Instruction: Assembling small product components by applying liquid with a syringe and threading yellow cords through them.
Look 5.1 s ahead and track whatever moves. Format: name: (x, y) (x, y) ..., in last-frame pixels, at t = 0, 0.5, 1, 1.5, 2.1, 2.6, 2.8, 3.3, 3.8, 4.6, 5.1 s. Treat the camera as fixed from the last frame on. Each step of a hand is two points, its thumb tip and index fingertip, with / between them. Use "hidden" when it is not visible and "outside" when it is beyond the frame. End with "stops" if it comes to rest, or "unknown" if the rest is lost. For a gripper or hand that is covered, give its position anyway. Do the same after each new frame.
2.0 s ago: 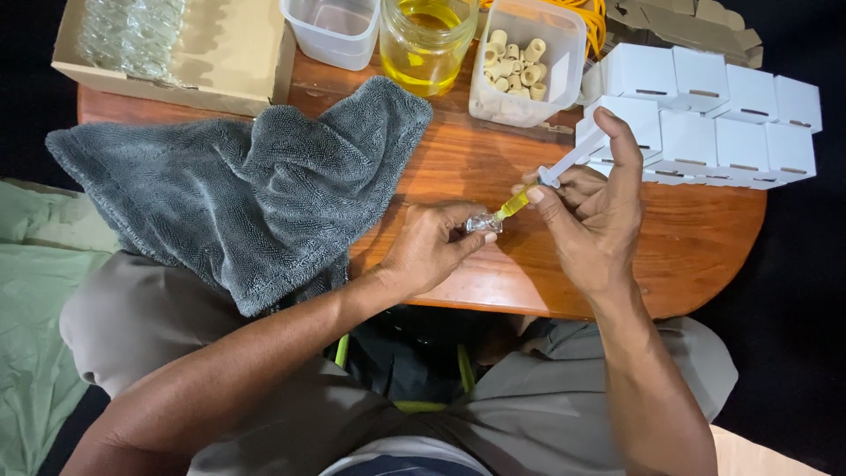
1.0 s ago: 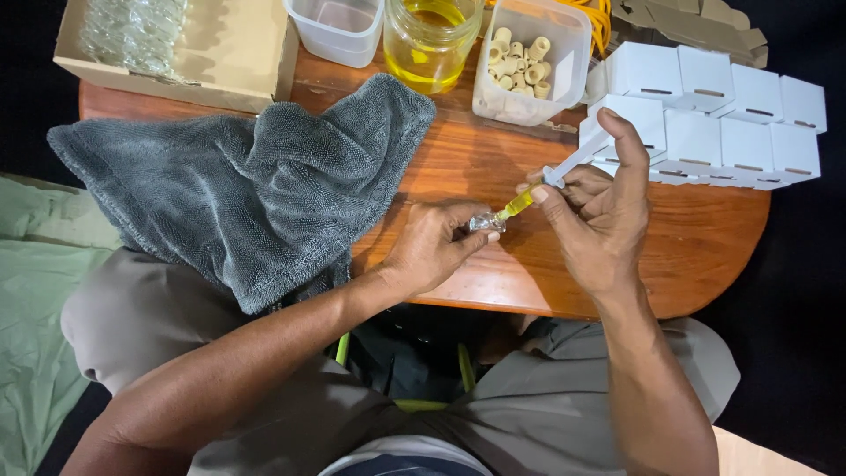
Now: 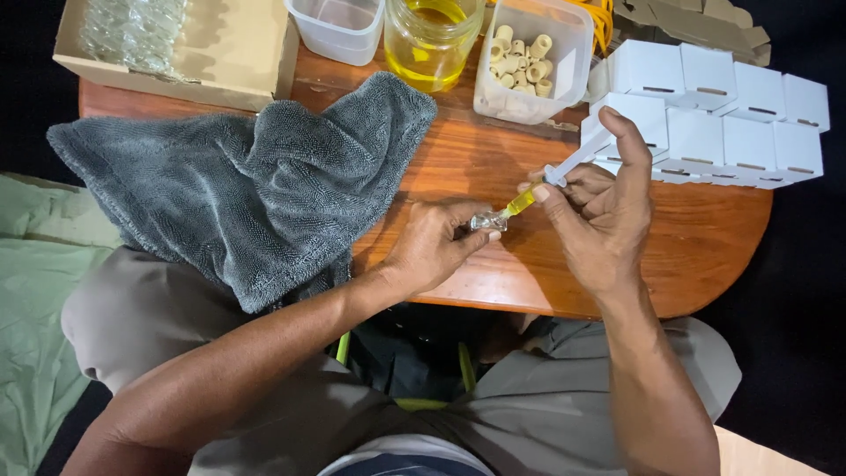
right hand: (539, 187)/(608, 114) (540, 185)/(607, 116) (538, 187)/(598, 118) (540, 186)/(595, 121) (536, 187)/(600, 118) (536, 185)/(597, 120) (535, 187)/(597, 119) (538, 186)/(595, 122) (537, 186)/(594, 125) stops

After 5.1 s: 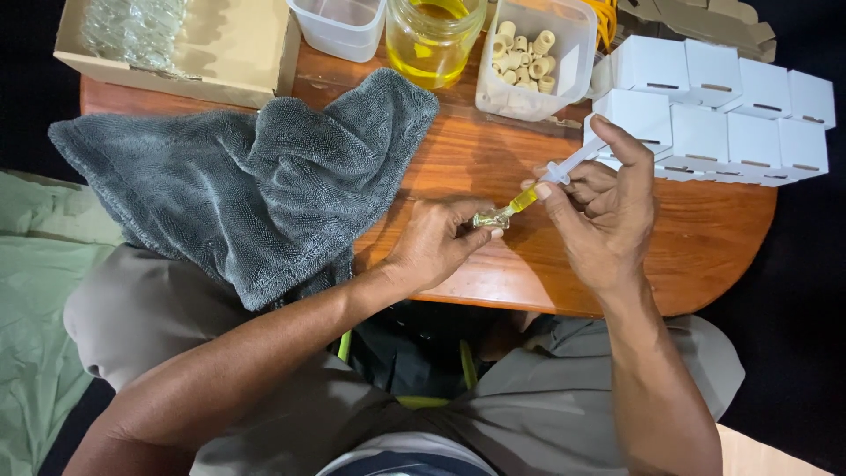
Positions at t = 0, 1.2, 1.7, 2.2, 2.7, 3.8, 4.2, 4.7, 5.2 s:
right hand: (541, 184)/(592, 125) (542, 184)/(592, 129) (539, 184)/(591, 126) (541, 187)/(588, 130) (538, 186)/(586, 131) (539, 187)/(583, 134) stops

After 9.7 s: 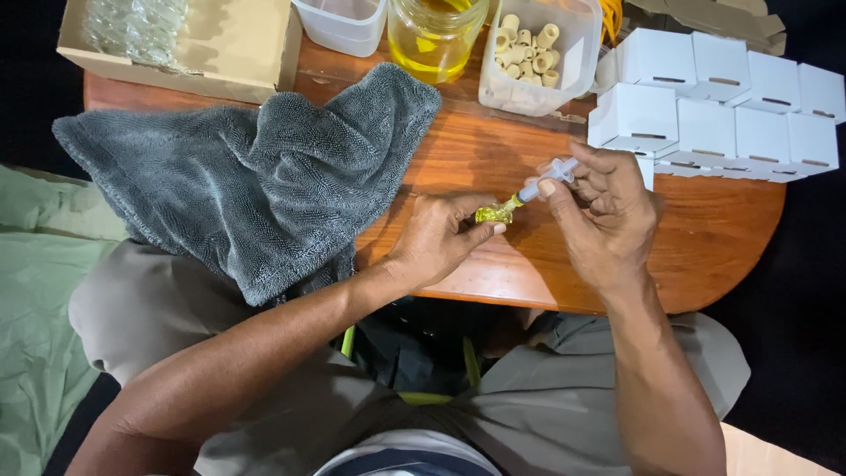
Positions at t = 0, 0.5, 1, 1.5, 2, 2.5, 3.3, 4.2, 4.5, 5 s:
small clear glass bottle: (494, 214) (494, 215) (494, 214) (492, 204) (477, 195) stops
plastic syringe: (549, 177) (548, 177) (543, 181) (575, 171) (560, 150) outside hidden hidden hidden outside
left hand: (492, 231)/(496, 208) (494, 227)/(498, 205) (492, 229)/(498, 206) (493, 214)/(500, 190) (479, 206)/(479, 172) outside outside outside outside outside
right hand: (552, 184)/(575, 146) (552, 185)/(575, 145) (550, 185)/(565, 155) (588, 164)/(624, 126) (570, 145)/(599, 115) outside outside (474, 3)/outside outside outside

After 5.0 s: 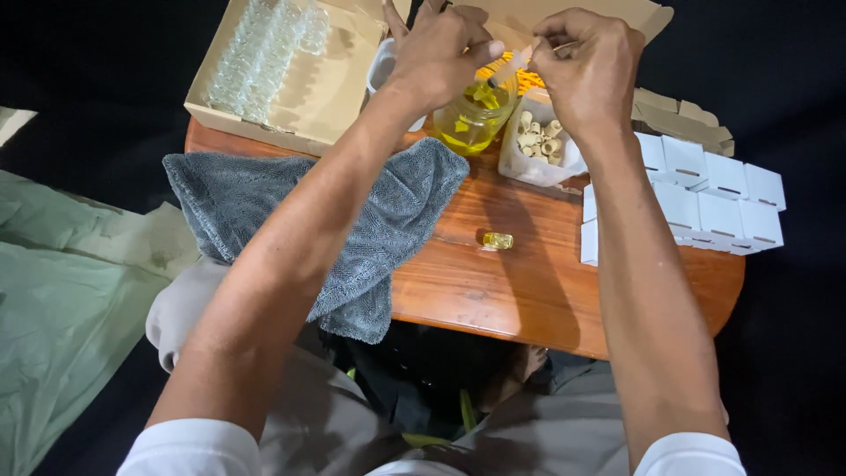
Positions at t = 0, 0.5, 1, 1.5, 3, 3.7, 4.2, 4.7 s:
small clear glass bottle: (497, 241) (497, 241) (497, 241) (507, 246) (513, 257) stops
plastic syringe: (516, 63) (529, 53) (544, 80) (578, 218) (566, 222) stops
left hand: (501, 46)/(469, 73) (498, 73)/(506, 70) (512, 252)/(505, 217) (513, 256)/(517, 239) (513, 269)/(519, 251) stops
right hand: (542, 45)/(533, 32) (512, 59)/(535, 28) (540, 77)/(582, 25) (587, 212)/(613, 184) (561, 224)/(597, 192) (561, 228)/(595, 196) stops

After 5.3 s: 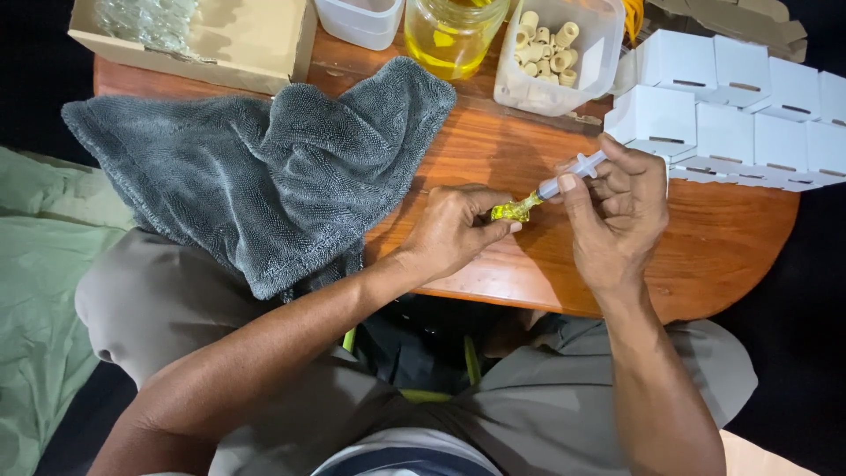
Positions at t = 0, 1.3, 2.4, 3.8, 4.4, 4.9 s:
small clear glass bottle: (510, 212) (511, 211) (484, 180) (487, 170) stops
plastic syringe: (570, 173) (564, 187) hidden outside stops
left hand: (513, 225)/(518, 202) (511, 222)/(515, 196) (452, 198)/(481, 185) (485, 182)/(491, 159) stops
right hand: (569, 179)/(604, 144) (571, 191)/(604, 161) outside (534, 61)/(538, 55) (547, 80)/(541, 74) (560, 52)/(548, 58)

